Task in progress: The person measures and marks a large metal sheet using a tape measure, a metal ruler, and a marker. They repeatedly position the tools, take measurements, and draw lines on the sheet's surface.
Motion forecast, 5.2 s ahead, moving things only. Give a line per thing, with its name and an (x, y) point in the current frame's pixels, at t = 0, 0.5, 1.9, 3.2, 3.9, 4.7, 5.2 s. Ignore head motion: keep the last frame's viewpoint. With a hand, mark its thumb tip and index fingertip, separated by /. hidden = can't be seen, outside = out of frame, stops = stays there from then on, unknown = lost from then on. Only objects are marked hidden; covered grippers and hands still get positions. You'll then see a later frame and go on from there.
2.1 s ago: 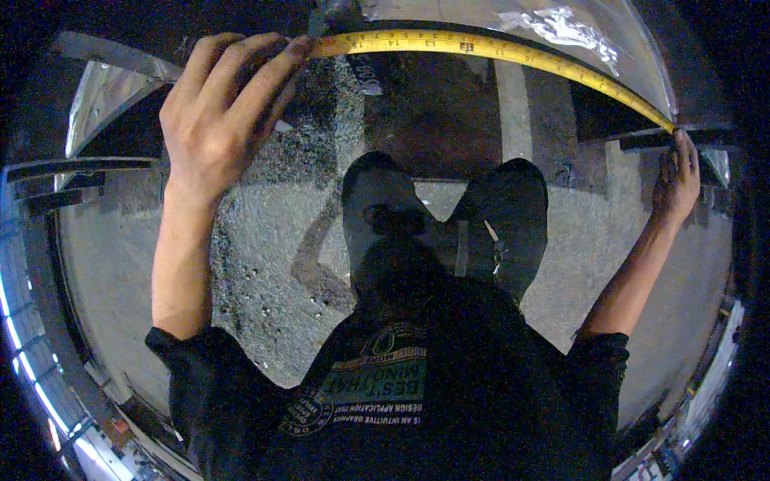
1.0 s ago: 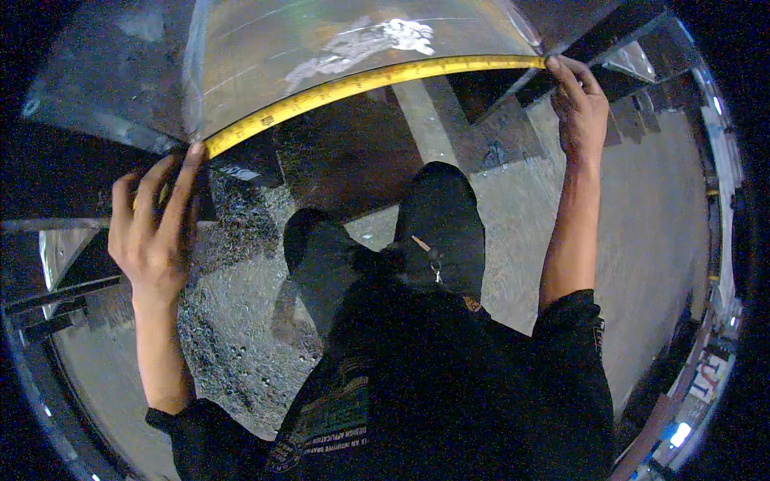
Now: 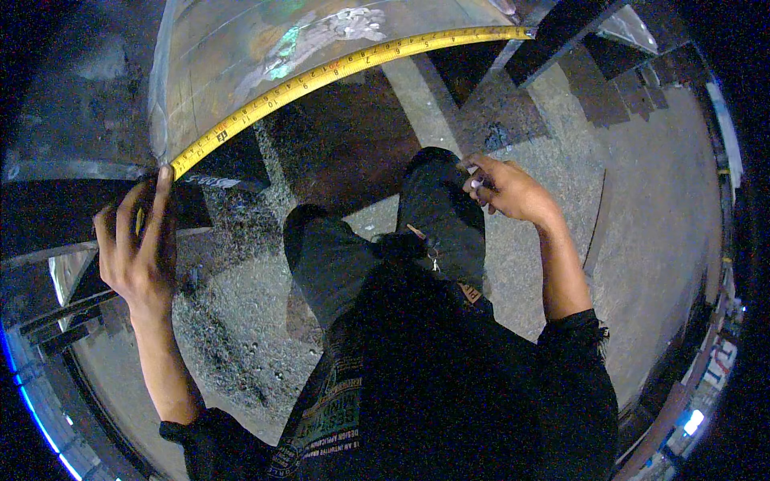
yellow tape measure: (327, 75) (329, 74) (299, 77) (322, 65) (298, 75) (312, 75) (329, 68)
white chalk marker: (476, 184) hidden (323, 45) (351, 32) (325, 43) (363, 128) (381, 173)
right hand: (483, 188)/(470, 181) (476, 187)/(474, 178) (313, 24)/(329, 31) (319, 18)/(336, 26) (311, 23)/(323, 29) outside (384, 183)/(380, 172)

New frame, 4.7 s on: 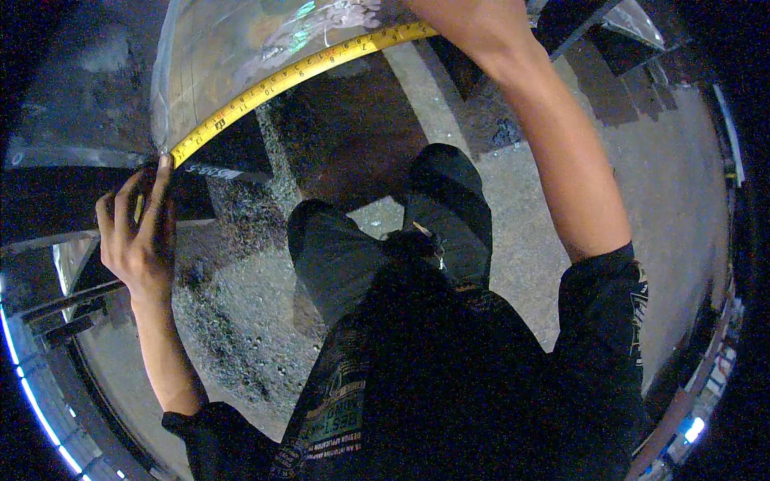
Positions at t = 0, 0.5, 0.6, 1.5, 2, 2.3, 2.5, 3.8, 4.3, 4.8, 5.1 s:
yellow tape measure: (315, 64) (332, 57) (352, 72) (320, 140) (320, 94) (332, 61) (385, 48) (373, 29) (369, 27) (354, 26) (335, 40)
white chalk marker: (365, 114) (384, 161) hidden hidden hidden hidden hidden hidden hidden hidden hidden
left hand: (161, 194)/(165, 158) (161, 193)/(164, 157) (179, 200)/(181, 170) (368, 144)/(377, 140) (243, 123)/(258, 123) (242, 109)/(261, 106) (186, 173)/(191, 177) (153, 175)/(146, 162) (142, 154)/(148, 97) (139, 138)/(142, 118) (144, 132)/(140, 131)
right hand: outside (387, 171)/(383, 161) (385, 203)/(374, 199) (469, 169)/(486, 145) (482, 110)/(499, 65) (497, 71)/(515, 34) (559, 51)/(571, 28) (558, 29)/(562, 6) (558, 51)/(560, 15) (467, 39)/outside (456, 45)/(491, 7)

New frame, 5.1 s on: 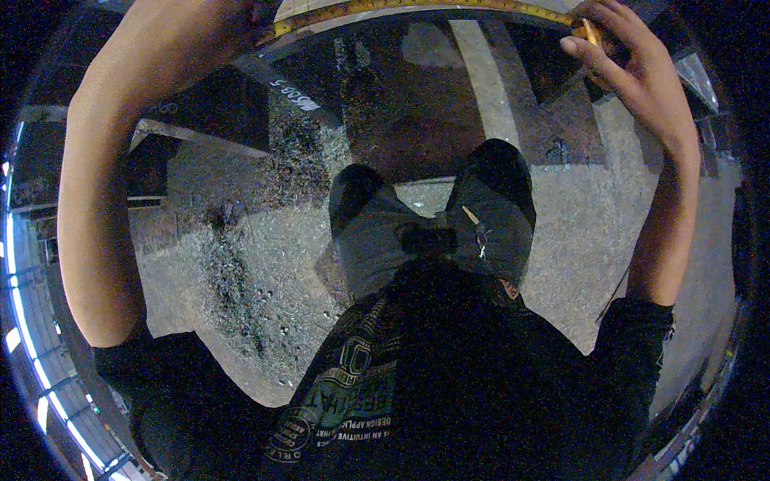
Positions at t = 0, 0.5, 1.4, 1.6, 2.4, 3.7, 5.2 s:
yellow tape measure: (481, 4) outside outside outside outside outside (428, 9)
left hand: (254, 23)/(249, 20) (239, 17)/(250, 3) (237, 15)/(238, 13) (229, 11)/outside outside outside (329, 27)/(328, 21)
right hand: (568, 47)/(598, 27) (562, 40)/(582, 13) (549, 32)/(568, 11) (551, 8)/outside outside outside (392, 38)/(400, 32)

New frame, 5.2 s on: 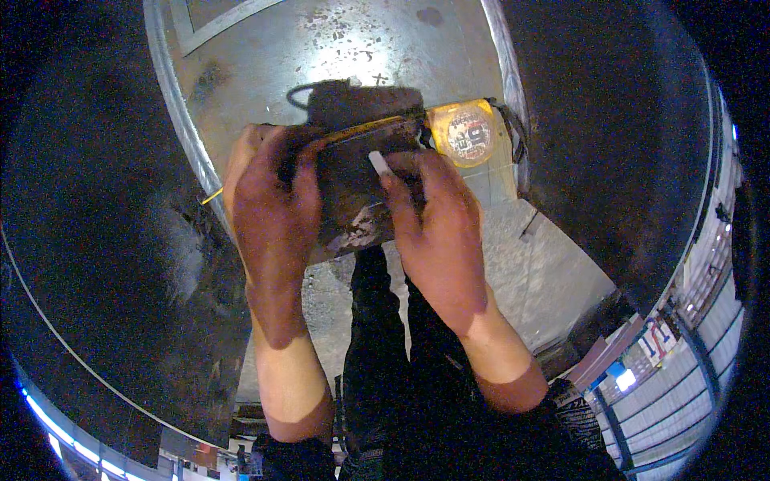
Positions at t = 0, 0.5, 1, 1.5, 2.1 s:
white chalk marker: (379, 164) (379, 141) (374, 143) (386, 178) (471, 96)
right hand: (394, 179)/(401, 161) (393, 164)/(406, 147) (386, 166)/(400, 149) (401, 198)/(410, 173) (444, 164)/(460, 110)

